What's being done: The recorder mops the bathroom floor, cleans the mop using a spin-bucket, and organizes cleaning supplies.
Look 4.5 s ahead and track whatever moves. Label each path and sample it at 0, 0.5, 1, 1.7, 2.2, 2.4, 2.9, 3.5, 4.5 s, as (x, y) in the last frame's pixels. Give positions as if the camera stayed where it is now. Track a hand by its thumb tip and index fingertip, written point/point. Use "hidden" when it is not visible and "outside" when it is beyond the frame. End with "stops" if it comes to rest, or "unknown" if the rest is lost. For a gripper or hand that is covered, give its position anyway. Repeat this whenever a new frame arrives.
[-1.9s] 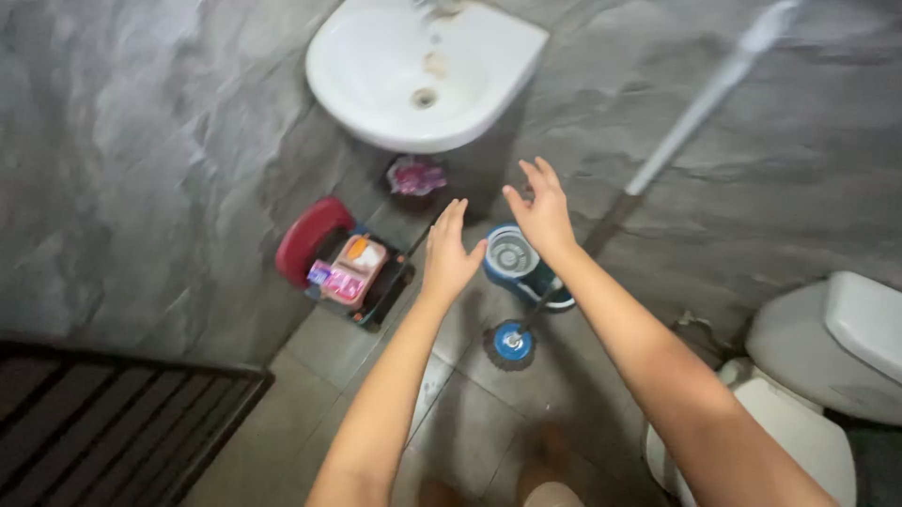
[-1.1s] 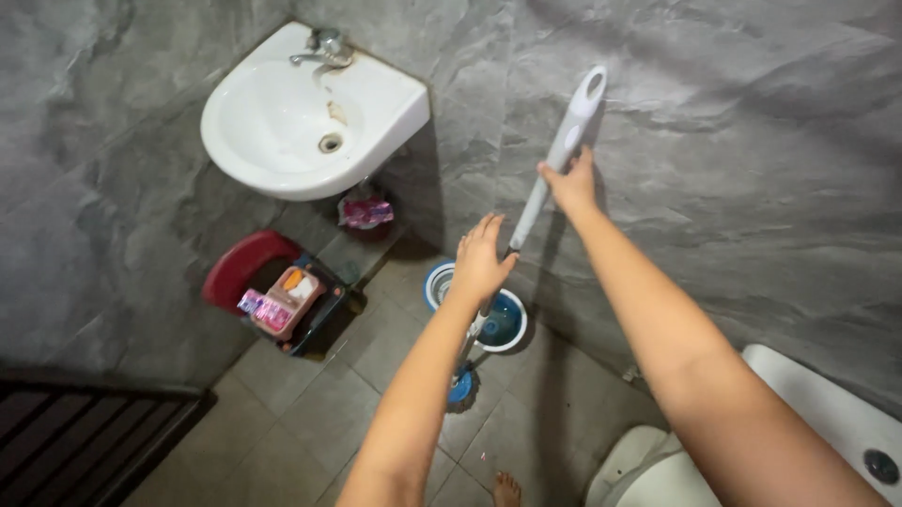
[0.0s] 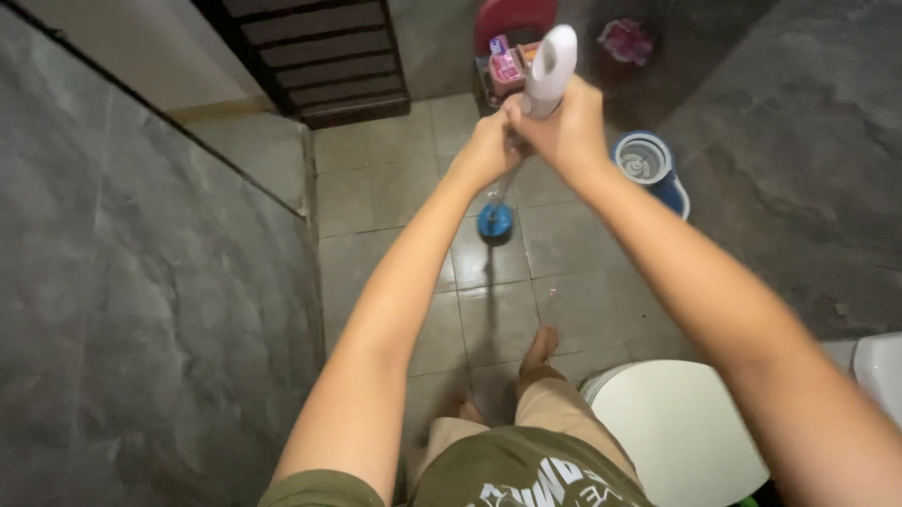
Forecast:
spin mop with white handle and blue head: (513, 158) (486, 169) (484, 154) (596, 132) (662, 155) (651, 185) (638, 183) (637, 174) (637, 165)
left hand: (537, 148)/(535, 120) (496, 170)/(488, 148) (493, 180)/(491, 154) (632, 133)/(649, 116) (681, 166)/(707, 143) (633, 165)/(654, 139) (600, 179)/(612, 164) (602, 187)/(613, 174) (613, 183)/(622, 171)
right hand: (509, 104)/(527, 71) (482, 144)/(501, 121) (499, 110)/(522, 92) (637, 127)/(672, 106) (690, 165)/(713, 164) (672, 185)/(693, 182) (657, 185)/(673, 183) (662, 183)/(675, 184) (656, 189)/(671, 185)

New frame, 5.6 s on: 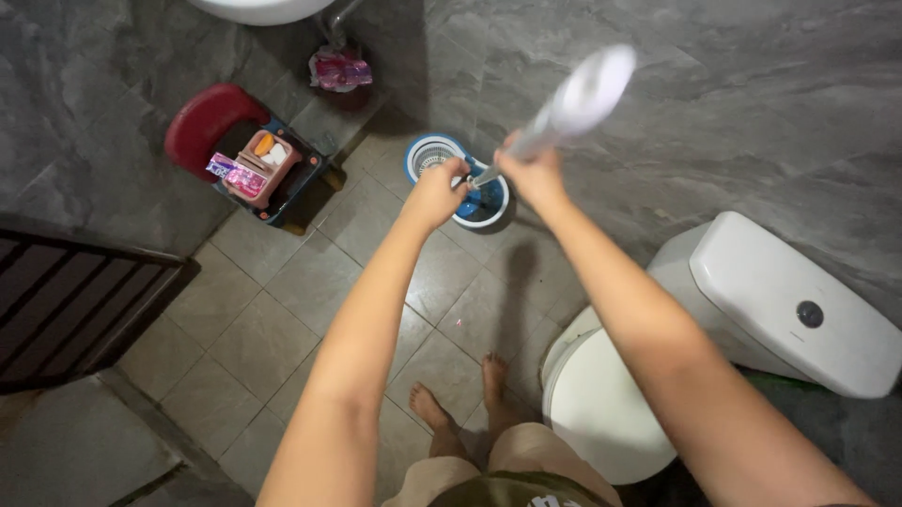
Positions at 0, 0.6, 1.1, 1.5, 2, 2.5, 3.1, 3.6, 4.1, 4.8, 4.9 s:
spin mop with white handle and blue head: (483, 176) (498, 170) (478, 168) (457, 193) (443, 177) (423, 136) (429, 127) (429, 129) (418, 133) (428, 143) (428, 137)
left hand: (470, 186)/(467, 169) (458, 198)/(456, 182) (449, 199)/(446, 183) (430, 217)/(427, 203) (438, 199)/(432, 180) (425, 167)/(412, 132) (412, 170)/(399, 142) (413, 158)/(402, 130) (425, 152)/(406, 110) (431, 165)/(413, 126) (430, 166)/(413, 128)
right hand: (499, 156)/(509, 147) (516, 130)/(524, 120) (497, 131)/(505, 123) (465, 185)/(471, 172) (448, 146)/(460, 131) (429, 76)/(446, 53) (433, 100)/(451, 94) (439, 84)/(462, 77) (412, 114)/(425, 92) (425, 141)/(441, 117) (423, 113)/(445, 95)

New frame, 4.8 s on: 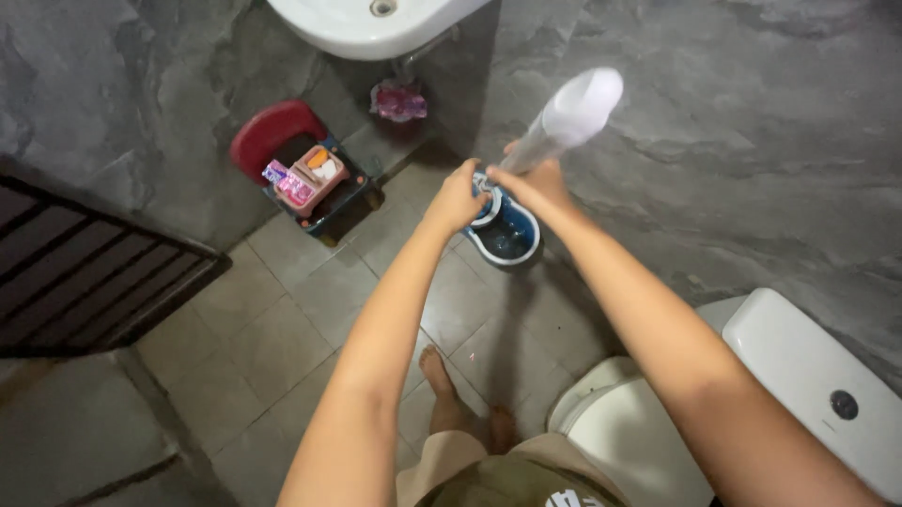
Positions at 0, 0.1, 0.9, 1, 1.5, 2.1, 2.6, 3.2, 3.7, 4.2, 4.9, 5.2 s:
spin mop with white handle and blue head: (490, 176) (491, 170) (482, 162) (488, 153) (486, 165) (477, 179) (487, 192) (494, 205) (488, 214) (450, 216) (360, 205) (261, 261)
left hand: (490, 196)/(477, 159) (489, 196)/(477, 160) (496, 155)/(491, 130) (497, 156)/(491, 133) (500, 169)/(482, 142) (487, 187)/(482, 135) (475, 201)/(457, 154) (477, 216)/(461, 172) (468, 221)/(450, 177) (463, 216)/(448, 189) (379, 197)/(367, 175) (300, 246)/(287, 222)
right hand: (490, 173)/(506, 153) (492, 149)/(513, 134) (476, 133)/(498, 92) (478, 120)/(521, 86) (483, 124)/(504, 101) (474, 154)/(490, 126) (490, 140)/(515, 116) (494, 171)/(513, 154) (489, 170)/(505, 149) (440, 195)/(452, 169) (334, 182)/(345, 155) (208, 251)/(215, 224)

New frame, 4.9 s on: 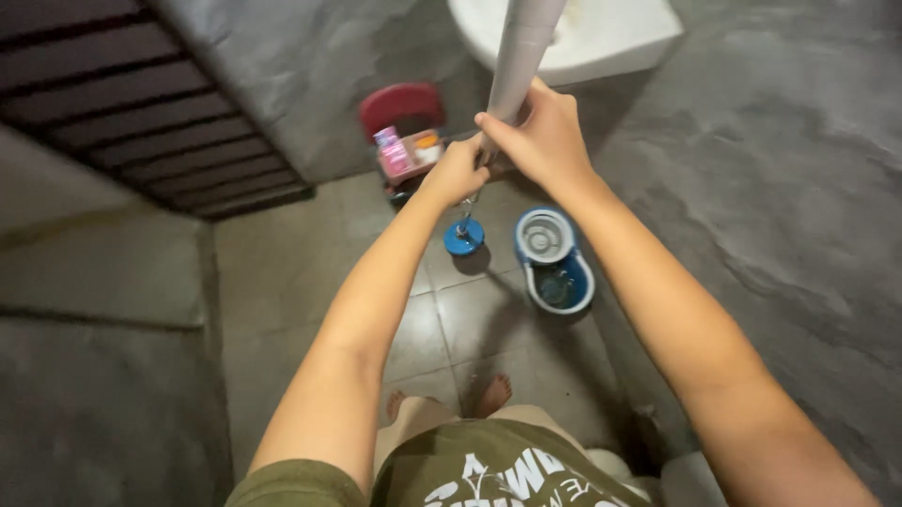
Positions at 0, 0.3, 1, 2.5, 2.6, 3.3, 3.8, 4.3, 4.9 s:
spin mop with white handle and blue head: (483, 161) (388, 176) (214, 253) (283, 236) (282, 247) (193, 271) (165, 254) (254, 270) (345, 264)
left hand: (494, 168)/(491, 146) (414, 184)/(412, 161) (230, 237)/(238, 224) (324, 228)/(312, 209) (317, 238)/(314, 220) (274, 300)/(243, 279) (264, 310)/(231, 295) (321, 281)/(285, 262) (385, 266)/(378, 248)
right hand: (485, 118)/(500, 101) (369, 137)/(382, 119) (195, 279)/(172, 251) (274, 251)/(269, 233) (276, 264)/(270, 247) (254, 313)/(237, 297) (221, 288)/(207, 271) (265, 312)/(251, 292) (357, 320)/(358, 292)

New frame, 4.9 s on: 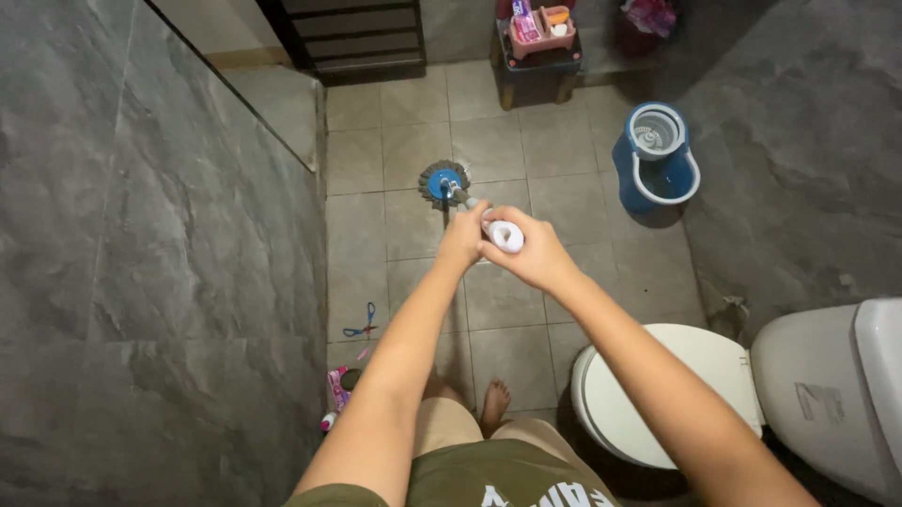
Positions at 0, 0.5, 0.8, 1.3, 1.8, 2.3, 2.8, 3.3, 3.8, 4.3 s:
spin mop with white handle and blue head: (469, 204) (437, 186) (438, 123) (444, 146) (517, 265) (609, 363) (542, 249) (484, 156) (506, 180) (576, 271)
left hand: (491, 225)/(490, 206) (448, 239)/(447, 209) (450, 229)/(437, 201) (453, 249)/(441, 220) (540, 296)/(532, 259) (618, 396)/(622, 370) (545, 320)/(528, 269) (482, 248)/(459, 203) (504, 270)/(484, 221) (583, 314)/(567, 264)
right hand: (480, 252)/(488, 227) (452, 245)/(455, 225) (456, 183)/(462, 161) (467, 199)/(469, 181) (543, 307)/(547, 289) (648, 441)/(650, 409) (559, 318)/(562, 299) (494, 206)/(496, 188) (520, 230)/(524, 214) (610, 316)/(608, 296)

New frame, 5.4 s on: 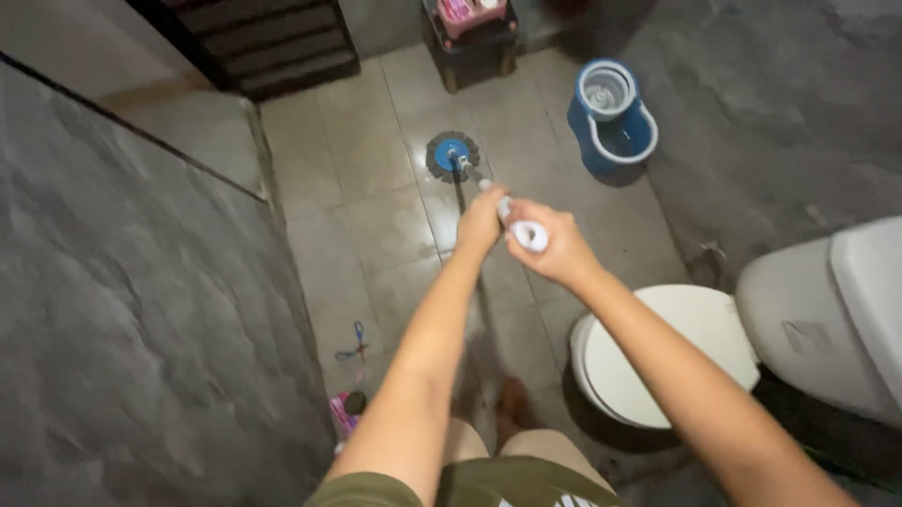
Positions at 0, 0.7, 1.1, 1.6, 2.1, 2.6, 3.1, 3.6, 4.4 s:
spin mop with white handle and blue head: (482, 182) (453, 136) (617, 244) (676, 285) (566, 135) (540, 147) (550, 124) (571, 77) (599, 220)
left hand: (505, 204)/(507, 188) (461, 227)/(440, 189) (628, 292)/(624, 236) (676, 315)/(690, 294) (549, 219)/(558, 178) (558, 201)/(567, 168) (548, 175)/(559, 154) (480, 204)/(477, 164) (616, 267)/(635, 247)
right hand: (508, 235)/(511, 210) (472, 191)/(474, 176) (679, 306)/(679, 286) (740, 358)/(742, 335) (566, 203)/(574, 185) (550, 182)/(558, 170) (518, 153)/(536, 139) (548, 135)/(560, 118) (642, 278)/(651, 256)

